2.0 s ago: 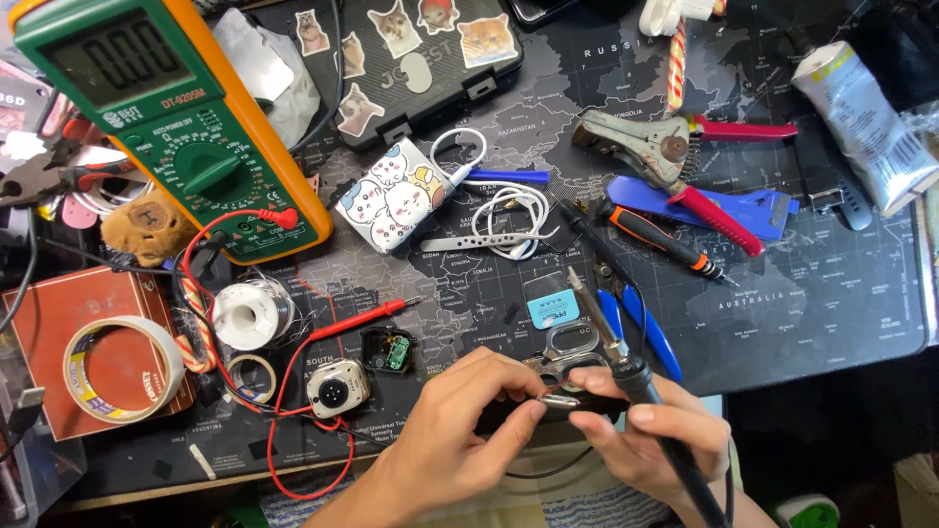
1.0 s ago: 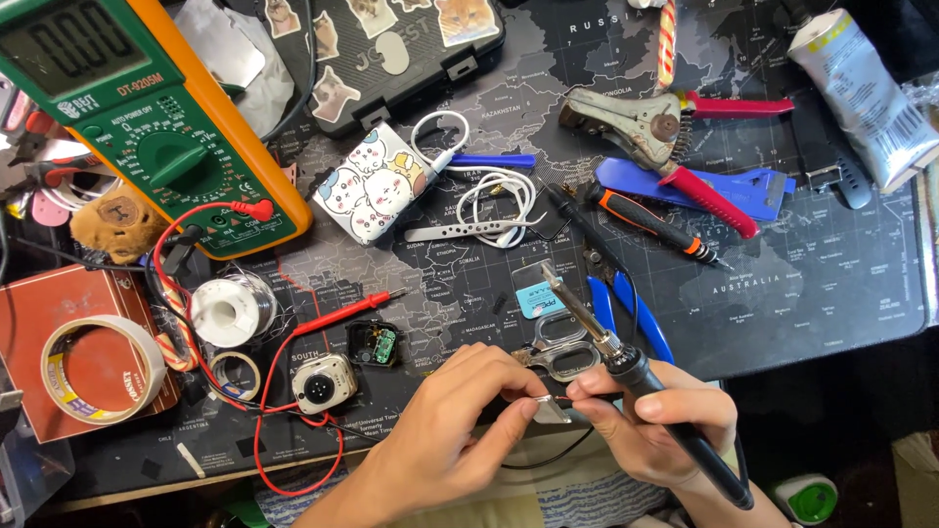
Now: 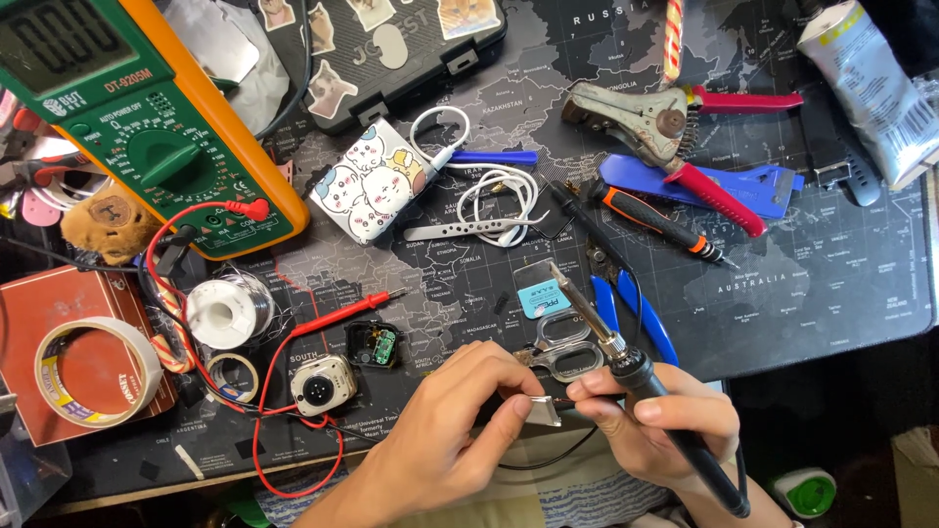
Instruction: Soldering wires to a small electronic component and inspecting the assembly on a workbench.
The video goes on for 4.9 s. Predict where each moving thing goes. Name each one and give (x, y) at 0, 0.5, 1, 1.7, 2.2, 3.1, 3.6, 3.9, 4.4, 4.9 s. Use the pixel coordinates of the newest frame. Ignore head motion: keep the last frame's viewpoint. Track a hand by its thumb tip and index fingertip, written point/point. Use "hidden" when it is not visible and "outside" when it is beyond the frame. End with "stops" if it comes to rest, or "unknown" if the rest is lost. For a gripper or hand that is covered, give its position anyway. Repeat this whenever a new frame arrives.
black soldering iron: (635, 377) (627, 383) (643, 376) (658, 366) outside hidden hidden hidden hidden hidden
small silver battery: (541, 411) (533, 403) (516, 416) (271, 426) (298, 439) (441, 327) (430, 329) stops
silver smartwatch case with sensor back: (323, 384) (323, 384) (323, 384) (323, 384) (323, 384) (323, 384) (326, 374) (345, 361) (318, 389) (299, 399)
short thin red wire: (563, 399) (563, 399) (563, 400) hidden hidden hidden (460, 300) stops
left hand: (525, 400)/(532, 399) (516, 391)/(527, 386) (495, 408)/(503, 395) (262, 441)/(240, 426) (325, 423)/(306, 412) (455, 349)/(421, 312) (340, 405)/(300, 362) (353, 397)/(316, 342) (317, 414)/(287, 363) (266, 434)/(245, 396)
right hand: (590, 406)/(653, 409) (586, 410)/(639, 421) (589, 402)/(644, 410) (635, 399)/(675, 391) outside unknown

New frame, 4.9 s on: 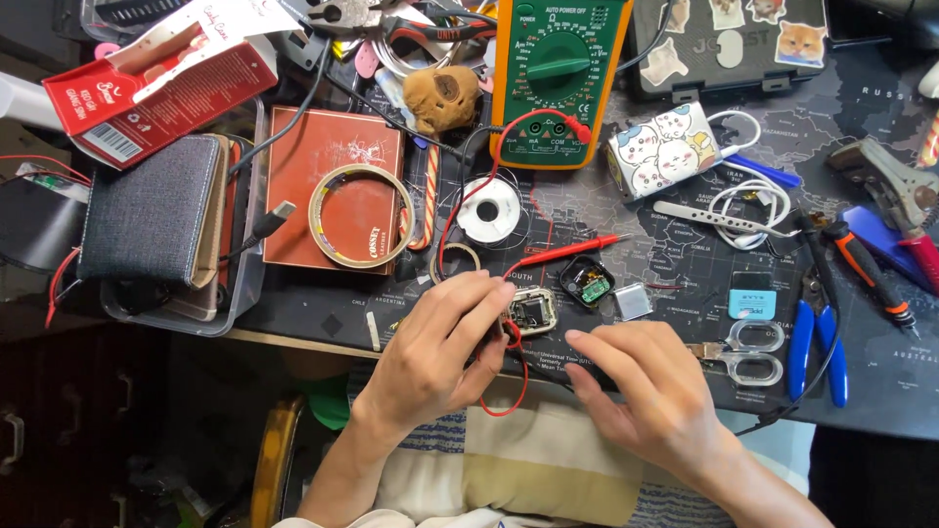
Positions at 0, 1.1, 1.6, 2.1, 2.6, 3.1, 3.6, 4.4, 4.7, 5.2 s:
left hand: (498, 331)/(506, 290) (446, 325)/(462, 303) (547, 351)/(514, 297) (521, 337)/(512, 305) (521, 335)/(523, 289) (503, 333)/(518, 302) (503, 335)/(511, 309) (509, 328)/(508, 308) (504, 329)/(510, 309) (512, 327)/(509, 313)
right hand: (571, 366)/(576, 339) (532, 343)/(517, 295) (521, 346)/(513, 282) (529, 352)/(506, 319) (529, 373)/(513, 310) (534, 338)/(540, 303) (536, 335)/(545, 312) (546, 328)/(554, 304) (543, 322)/(545, 304) (552, 322)/(552, 301)

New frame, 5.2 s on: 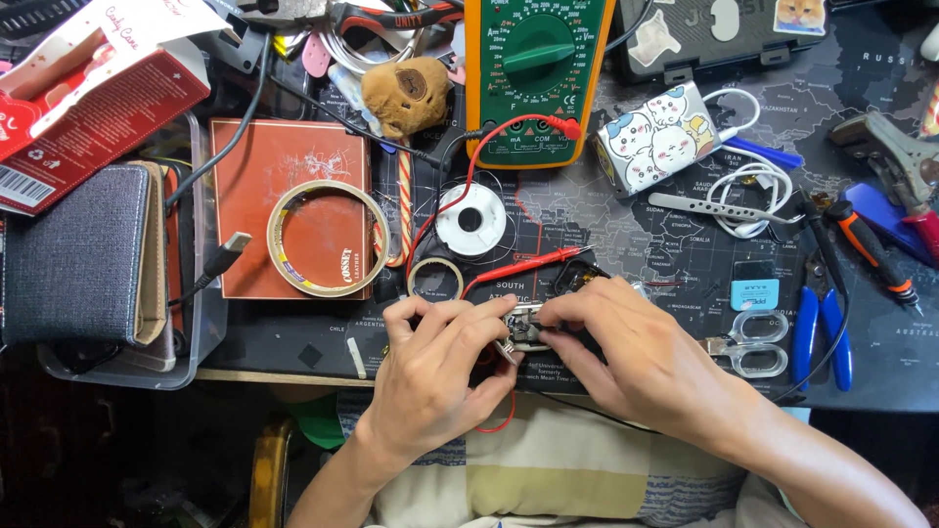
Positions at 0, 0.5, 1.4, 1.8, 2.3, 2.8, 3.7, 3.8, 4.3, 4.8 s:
small black wired component: (534, 324) (531, 322) (527, 319) (521, 322) (537, 323) (647, 333) (665, 373) (665, 378) (665, 395) (677, 411)
left hand: (505, 346)/(502, 334) (506, 349)/(501, 334) (505, 351)/(500, 336) (504, 348)/(499, 338) (508, 349)/(500, 335) (519, 353)/(512, 320) (654, 395)/(650, 381) (657, 397)/(649, 387) (653, 412)/(649, 405) (660, 421)/(652, 410)
right hand: (548, 340)/(547, 318) (528, 345)/(526, 326) (527, 343)/(538, 333) (526, 345)/(534, 336) (541, 357)/(543, 335) (623, 358)/(633, 355) (656, 390)/(661, 382) (660, 392)/(675, 382) (663, 406)/(676, 380) (679, 421)/(685, 395)

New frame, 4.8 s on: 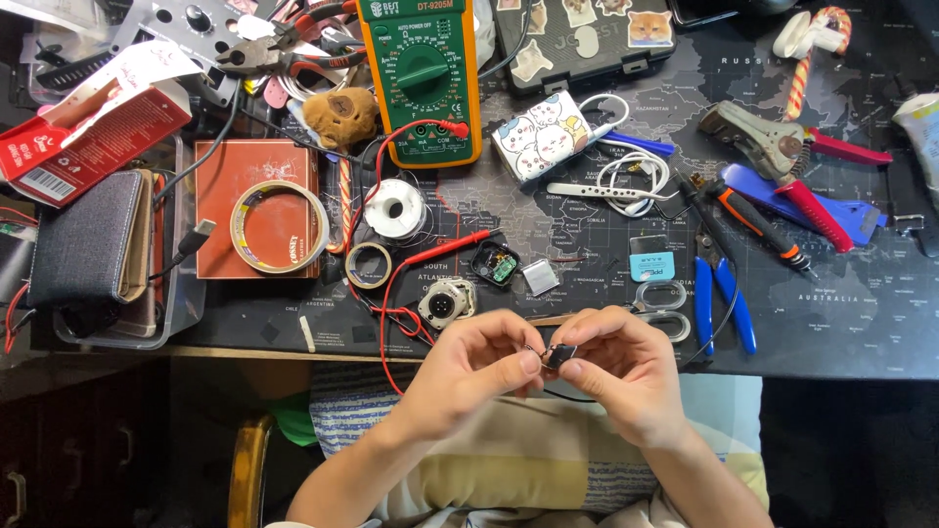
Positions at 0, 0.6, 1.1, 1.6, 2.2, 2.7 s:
left hand: (536, 359)/(538, 354) (535, 351)/(535, 344) (547, 375)/(560, 359) (522, 399)/(545, 377) (497, 328)/(509, 327) (528, 321)/(516, 320)
right hand: (565, 366)/(569, 343) (558, 357)/(564, 347) (567, 358)/(572, 356) (567, 376)/(587, 371) (575, 361)/(598, 352) (560, 352)/(586, 345)

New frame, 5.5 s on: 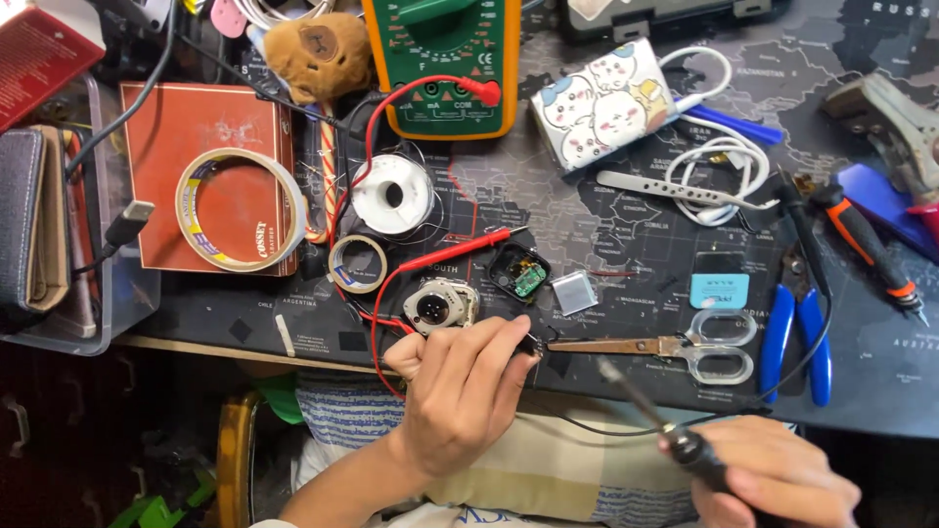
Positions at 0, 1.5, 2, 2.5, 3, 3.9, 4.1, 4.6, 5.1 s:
black soldering iron: (694, 453) (638, 443) (635, 441) (639, 444) (638, 446) (647, 436) (640, 433) stops
small black wired component: (528, 346) (524, 353) (523, 353) (523, 357) (523, 359) (526, 362) stops
left hand: (528, 353)/(521, 320) (524, 368)/(513, 340) (523, 369)/(514, 341) (524, 373)/(516, 345) (524, 374)/(517, 346) (532, 375)/(523, 346) stops
right hand: (718, 490)/(744, 472) (680, 461)/(674, 469) (663, 476)/(670, 462) (664, 484)/(673, 464) (661, 482)/(670, 464) (675, 471)/(686, 458) (665, 469)/(675, 455) (660, 466)/(671, 455) (655, 468)/(669, 456)

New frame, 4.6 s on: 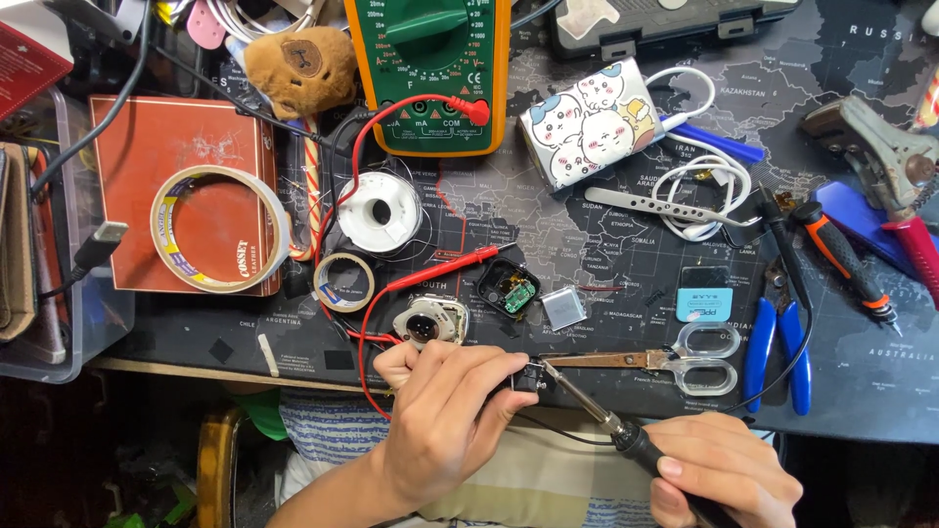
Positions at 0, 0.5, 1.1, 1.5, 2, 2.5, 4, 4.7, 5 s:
black soldering iron: (632, 443) (632, 444) (632, 447) (632, 448) (630, 445) (622, 440) (669, 446) (682, 414) (713, 423)
small black wired component: (527, 378) (526, 379) (527, 381) (526, 381) (524, 382) (502, 385) (583, 463) (565, 389) (558, 383)
left hand: (532, 392)/(521, 363) (534, 395)/(521, 363) (535, 396)/(521, 366) (533, 395)/(521, 366) (530, 394)/(520, 367) (511, 397)/(496, 369) (591, 482)/(587, 446) (572, 405)/(556, 376) (562, 395)/(540, 368)
right hand: (657, 476)/(667, 465) (652, 479)/(665, 466) (649, 484)/(661, 469) (651, 484)/(662, 469) (653, 487)/(659, 470) (640, 473)/(651, 453) (631, 462)/(666, 486) (700, 492)/(686, 456) (753, 465)/(756, 437)

